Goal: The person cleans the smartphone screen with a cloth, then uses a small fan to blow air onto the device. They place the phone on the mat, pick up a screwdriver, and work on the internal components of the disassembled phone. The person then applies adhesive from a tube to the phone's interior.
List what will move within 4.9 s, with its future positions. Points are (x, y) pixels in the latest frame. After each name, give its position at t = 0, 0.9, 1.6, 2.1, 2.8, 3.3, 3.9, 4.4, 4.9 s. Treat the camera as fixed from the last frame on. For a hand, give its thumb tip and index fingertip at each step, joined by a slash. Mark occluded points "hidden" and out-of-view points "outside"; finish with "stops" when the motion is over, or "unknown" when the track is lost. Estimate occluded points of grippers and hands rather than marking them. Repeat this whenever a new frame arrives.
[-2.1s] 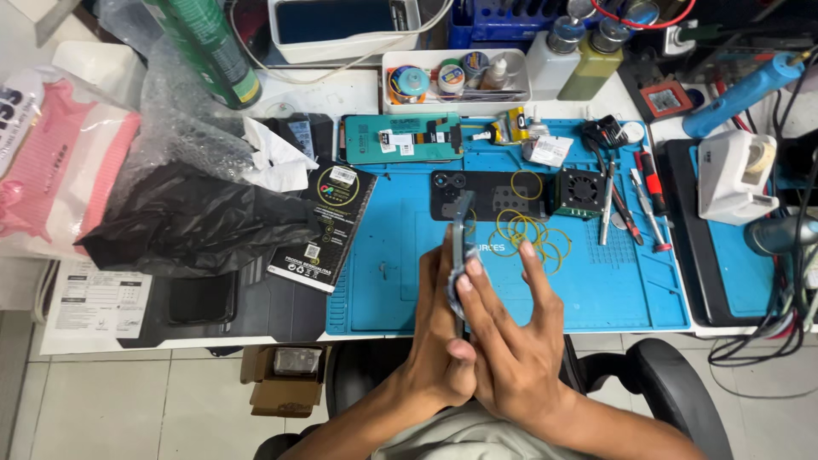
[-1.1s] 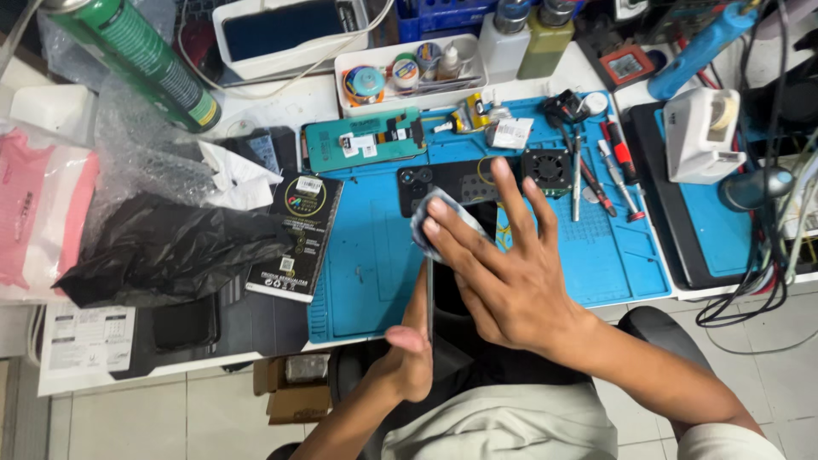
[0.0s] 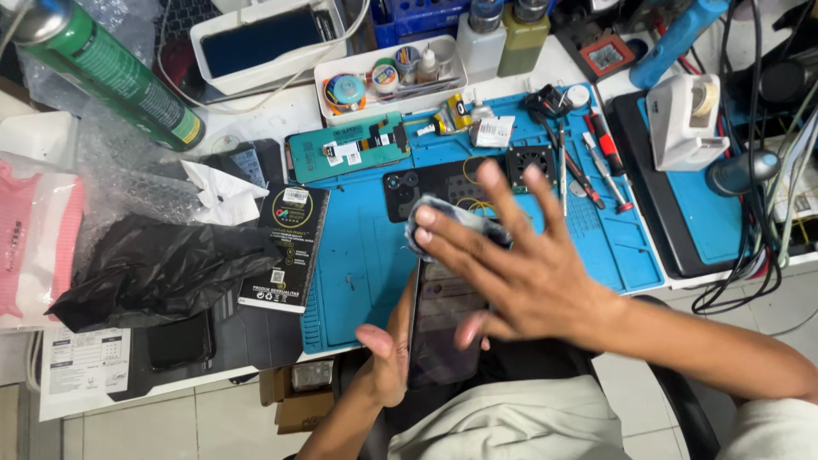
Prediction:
smartphone with black glossy screen: (450, 302) (448, 307) (441, 310) (463, 292) (462, 309) (488, 309) (529, 303) (533, 278) (516, 263)
small grey cleaning cloth: (441, 222) (432, 234) (423, 262) (418, 313) (437, 285) (466, 281) (593, 223) (557, 186) (508, 187)
left hand: (353, 343)/(443, 269) (371, 297)/(476, 298) (356, 306)/(442, 269) (365, 322)/(447, 287) (367, 323)/(441, 277) (396, 314)/(473, 280) (432, 298)/(532, 267) (458, 256)/(565, 259) (430, 244)/(513, 225)
right hand: (456, 348)/(427, 245) (468, 344)/(430, 245) (460, 387)/(407, 278) (465, 409)/(412, 304) (471, 386)/(423, 286) (509, 380)/(455, 270) (626, 327)/(580, 223) (630, 225)/(546, 181) (566, 296)/(498, 202)

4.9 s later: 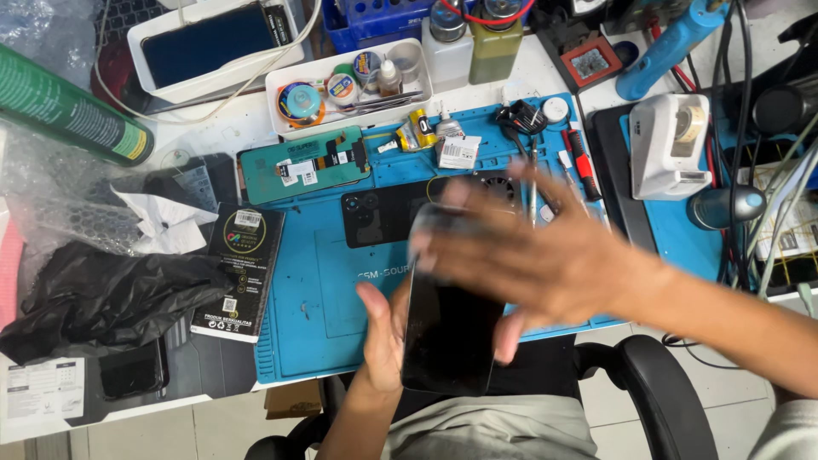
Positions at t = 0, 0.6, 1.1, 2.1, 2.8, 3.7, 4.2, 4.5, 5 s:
smartphone with black glossy screen: (455, 304) (425, 269) (401, 250) (445, 249) (443, 263) (436, 274) (425, 285) (443, 297) (428, 289)
small grey cleaning cloth: (437, 235) (396, 310) (384, 339) (403, 310) (413, 333) (420, 346) (433, 360) (473, 218) (495, 181)
left hand: (356, 289)/(460, 254) (315, 280)/(404, 235) (299, 283)/(375, 242) (306, 297)/(413, 242) (325, 311)/(428, 246) (376, 267)/(427, 241) (366, 283)/(419, 259) (378, 276)/(460, 257) (368, 267)/(448, 234)
right hand: (491, 363)/(424, 253) (466, 425)/(393, 323) (457, 457)/(377, 342) (460, 395)/(388, 303) (475, 438)/(391, 328) (483, 423)/(406, 351) (496, 446)/(419, 367) (504, 230)/(470, 208) (529, 185)/(507, 166)

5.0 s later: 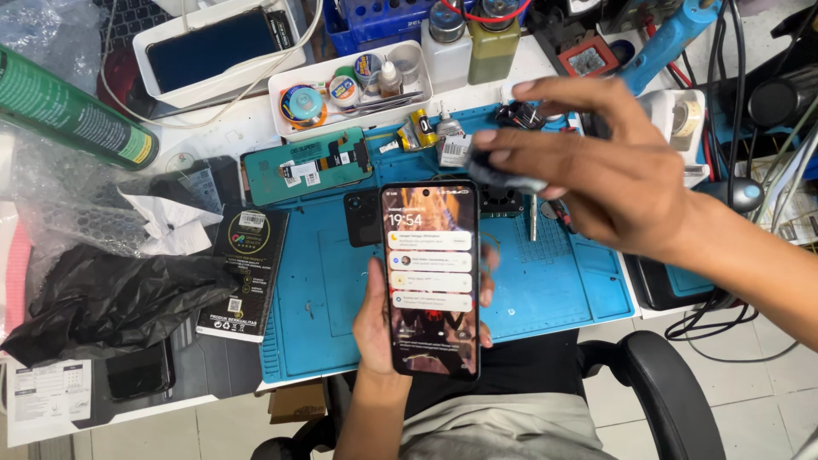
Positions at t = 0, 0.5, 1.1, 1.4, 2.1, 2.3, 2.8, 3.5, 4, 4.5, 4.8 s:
smartphone with black glossy screen: (432, 279) (432, 263) (444, 253) (420, 255) (401, 259) (406, 269) (410, 282) (309, 266) (340, 273) (363, 245) (373, 226)
small grey cleaning cloth: (498, 169) (450, 323) (426, 301) (438, 331) (509, 289) (581, 222) (556, 221) (568, 224) (576, 226) stops
small black and green fan: (501, 201) (501, 201) (501, 201) (501, 201) (501, 201) (501, 201) (501, 201) (501, 201) (501, 201) (494, 183) (497, 182)
left hand: (373, 257)/(451, 224) (371, 244)/(430, 238) (351, 254)/(446, 227) (339, 255)/(431, 237) (339, 241)/(417, 222) (339, 251)/(412, 210) (331, 262)/(409, 220) (253, 281)/(296, 221) (279, 277)/(350, 215) (304, 250)/(386, 188) (311, 227)/(395, 166)
right hand: (532, 173)/(511, 153) (507, 414)/(450, 326) (470, 398)/(403, 305) (466, 415)/(432, 341) (508, 294)/(498, 305) (562, 239)/(558, 223) (535, 241)/(538, 211) (518, 241)/(502, 229) (536, 215)/(522, 179) (502, 222)/(490, 150) (506, 216)/(492, 154)

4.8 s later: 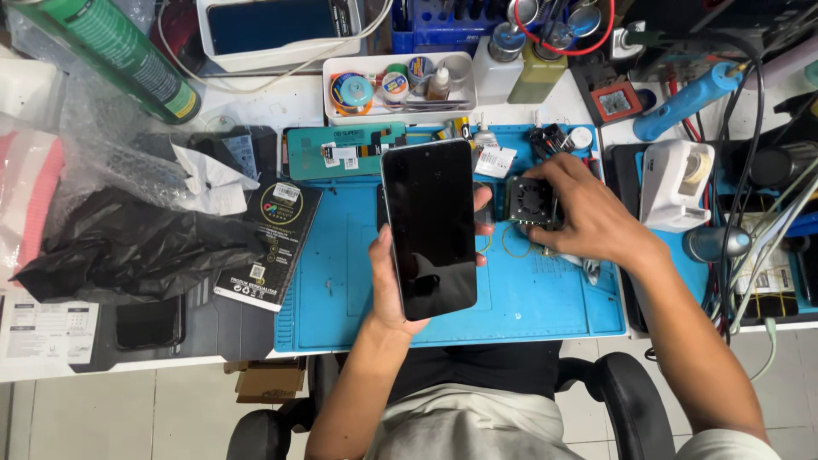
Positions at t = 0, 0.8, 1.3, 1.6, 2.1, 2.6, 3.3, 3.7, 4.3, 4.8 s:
smartphone with black glossy screen: (431, 230) (431, 210) (427, 219) (432, 217) (433, 214) (435, 212) (447, 217) (439, 209) (430, 221) (440, 217)
small black and green fan: (530, 202) (519, 161) (461, 155) (463, 151) (467, 143) (463, 144) (458, 127) (447, 286) (460, 246) (483, 113)
left hand: (380, 224)/(454, 177) (391, 199)/(448, 176) (388, 206)/(448, 199) (391, 204)/(448, 196) (389, 204)/(450, 198) (393, 198)/(450, 195) (406, 213)/(477, 229) (397, 210)/(454, 200) (393, 216)/(435, 203) (398, 204)/(458, 187)
right hand: (534, 234)/(529, 176) (524, 208)/(532, 120) (466, 196)/(465, 105) (474, 187)/(470, 100) (477, 179)/(475, 90) (475, 184)/(470, 96) (465, 167)/(464, 85) (483, 313)/(435, 251) (492, 273)/(452, 207) (487, 154)/(495, 69)

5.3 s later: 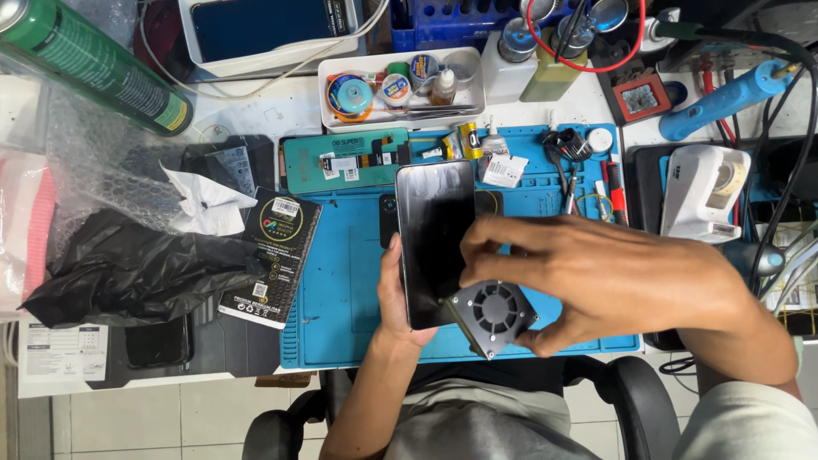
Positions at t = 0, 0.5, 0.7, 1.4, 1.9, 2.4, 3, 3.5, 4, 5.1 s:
smartphone with black glossy screen: (437, 244) (428, 246) (436, 243) (435, 246) (430, 239) (410, 254) (320, 362) outside (377, 374) (543, 327)
small black and green fan: (491, 313) (467, 233) (472, 300) (463, 306) (438, 318) (396, 262) (287, 434) outside outside (634, 303)
left hand: (393, 240)/(437, 219) (393, 235)/(440, 218) (393, 237)/(438, 221) (394, 239)/(439, 222) (393, 241)/(457, 237) (375, 248)/(419, 231) (287, 377)/(318, 339) outside/(272, 434) (325, 376)/(401, 355) (500, 304)/(562, 310)
right hand: (541, 338)/(473, 276) (490, 264)/(473, 190) (510, 325)/(456, 266) (503, 332)/(452, 270) (469, 347)/(434, 285) (425, 301)/(395, 223) (351, 437)/(244, 418) outside outside (622, 352)/(674, 267)

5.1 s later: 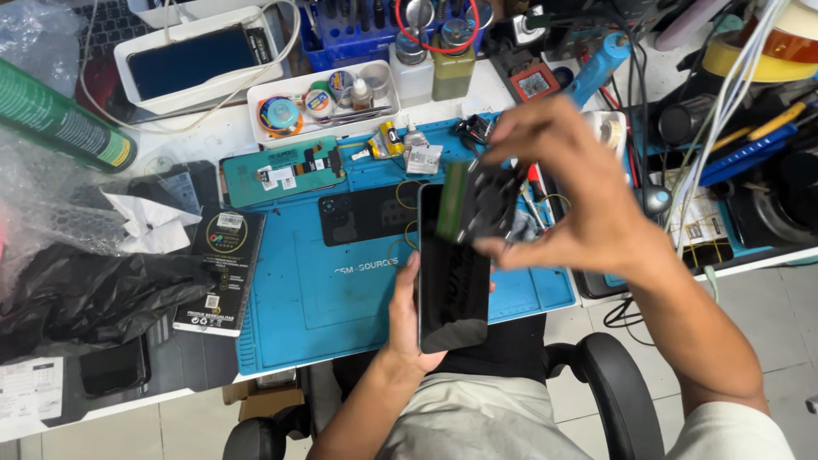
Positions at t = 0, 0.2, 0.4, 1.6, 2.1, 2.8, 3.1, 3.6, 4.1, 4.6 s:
smartphone with black glossy screen: (454, 268) (436, 260) (421, 240) (407, 241) (413, 238) (402, 232) (415, 244) (410, 237) (410, 236) (417, 243)
small black and green fan: (478, 202) (471, 223) (430, 297) (431, 249) (422, 266) (408, 287) (429, 187) (416, 254) (456, 246) (459, 173)
left hand: (411, 253)/(469, 251) (401, 243)/(452, 240) (386, 240)/(442, 237) (375, 232)/(416, 219) (375, 239)/(427, 228) (368, 228)/(419, 230) (374, 233)/(426, 228) (372, 240)/(421, 223) (365, 226)/(409, 205) (373, 233)/(430, 221)
right hand: (483, 248)/(496, 162) (477, 268)/(479, 183) (445, 336)/(426, 262) (433, 285)/(431, 209) (435, 301)/(416, 227) (426, 321)/(396, 253) (433, 231)/(432, 150) (433, 292)/(405, 224) (463, 287)/(450, 218) (462, 216)/(462, 139)

